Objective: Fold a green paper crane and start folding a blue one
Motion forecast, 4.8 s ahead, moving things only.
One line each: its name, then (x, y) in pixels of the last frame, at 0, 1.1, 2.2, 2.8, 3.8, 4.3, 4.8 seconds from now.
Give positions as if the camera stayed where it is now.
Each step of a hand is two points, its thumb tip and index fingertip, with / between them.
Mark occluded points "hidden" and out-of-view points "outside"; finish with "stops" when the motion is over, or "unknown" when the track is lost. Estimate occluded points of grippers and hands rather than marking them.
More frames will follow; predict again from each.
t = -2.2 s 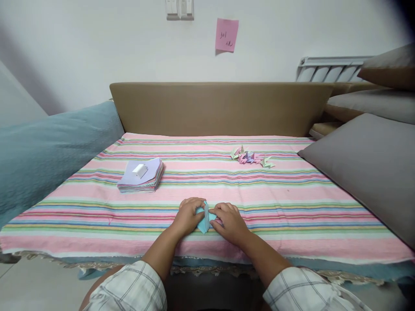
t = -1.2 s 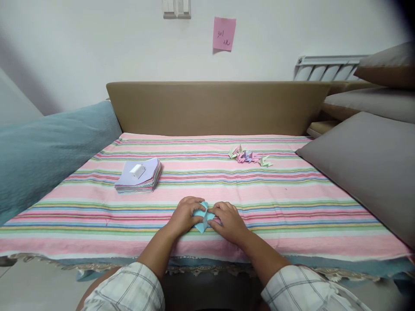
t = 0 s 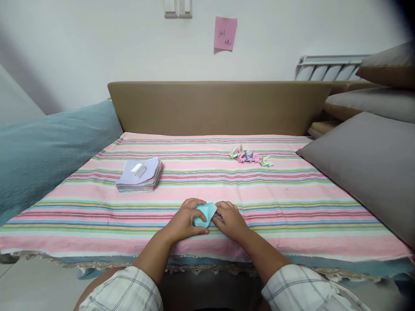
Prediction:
light blue origami paper: (206, 214) (208, 216) (210, 215) stops
left hand: (208, 234)/(207, 224) (208, 226)/(209, 218) (211, 221)/(210, 222) (213, 221)/(215, 219) (212, 219)/(213, 222) (212, 219)/(213, 222) (212, 229)/(210, 223)
right hand: (213, 217)/(212, 214) (215, 226)/(212, 210) (218, 218)/(216, 219) (221, 211)/(219, 208) (228, 211)/(219, 212) (222, 217)/(220, 218) (220, 220)/(218, 218)

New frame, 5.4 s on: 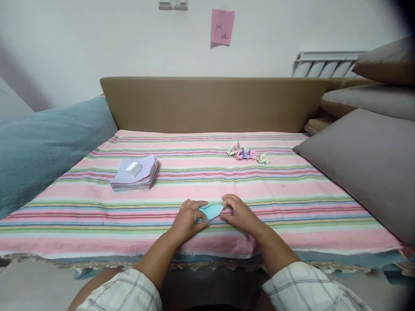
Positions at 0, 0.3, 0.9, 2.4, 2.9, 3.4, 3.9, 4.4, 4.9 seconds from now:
left hand: (208, 226)/(208, 224) (208, 225)/(207, 223) (207, 226)/(207, 224) (209, 220)/(208, 218) (211, 225)/(208, 217) (207, 225)/(209, 222) (201, 219)/(201, 218) (199, 213)/(196, 205) (197, 210)/(196, 209)
right hand: (223, 217)/(221, 210) (219, 220)/(215, 217) (217, 220)/(204, 221) (213, 219)/(213, 200) (217, 212)/(214, 205) (216, 218)/(214, 219) (213, 215)/(214, 218) (212, 215)/(213, 218) (211, 216)/(211, 213)

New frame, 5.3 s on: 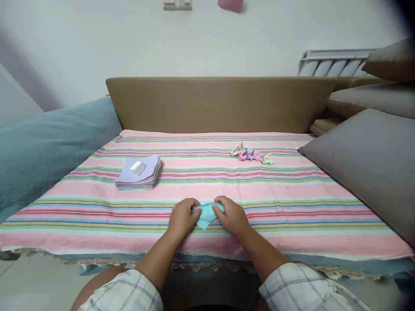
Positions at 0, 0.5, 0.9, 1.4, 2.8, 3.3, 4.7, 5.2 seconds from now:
left hand: (198, 210)/(199, 208) (198, 210)/(199, 210) (194, 213)/(199, 212) (193, 213)/(200, 213) (192, 210)/(196, 211) (194, 219)/(196, 215) (194, 216)/(191, 218) (193, 216)/(196, 212)
right hand: (215, 206)/(214, 202) (216, 206)/(207, 205) (217, 209)/(207, 208) (215, 209)/(205, 208) (212, 209)/(205, 206) (213, 209)/(205, 206) (208, 215)/(211, 216) (209, 214)/(209, 207)

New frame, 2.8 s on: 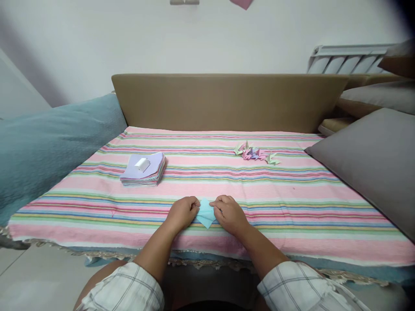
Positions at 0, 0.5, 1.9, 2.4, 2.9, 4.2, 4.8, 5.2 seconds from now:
left hand: (196, 208)/(199, 209) (198, 217)/(199, 213) (198, 214)/(194, 216) (196, 213)/(199, 209) (197, 214)/(201, 210) (186, 210)/(191, 211) (213, 245)/(211, 218) (204, 240)/(203, 219)
right hand: (216, 207)/(209, 204) (216, 207)/(209, 204) (212, 213)/(214, 214) (213, 212)/(212, 205) (211, 210)/(209, 210) stops

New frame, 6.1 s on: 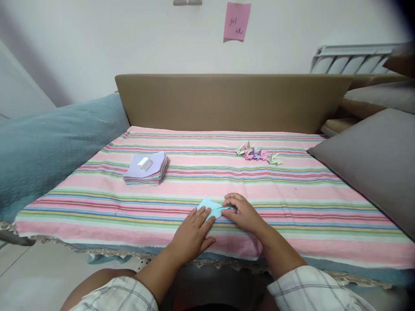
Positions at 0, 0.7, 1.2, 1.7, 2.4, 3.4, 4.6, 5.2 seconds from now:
right hand: (223, 210)/(222, 206) (233, 208)/(226, 210) (236, 201)/(232, 204) (229, 206)/(230, 210) (230, 210)/(224, 208) (227, 209)/(227, 210) (227, 202)/(230, 210) (227, 203)/(231, 210)

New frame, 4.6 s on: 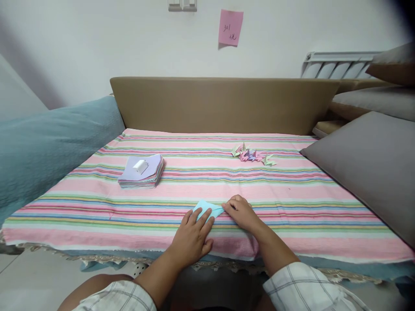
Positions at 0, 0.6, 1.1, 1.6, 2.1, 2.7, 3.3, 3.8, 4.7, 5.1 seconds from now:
right hand: (223, 204)/(226, 212) (224, 204)/(227, 212) (219, 203)/(226, 211) (224, 200)/(225, 209) (225, 202)/(227, 209) (226, 210)/(225, 210) (226, 208)/(224, 209) (223, 209)/(225, 211) (229, 210)/(220, 202) (217, 224)/(208, 203)

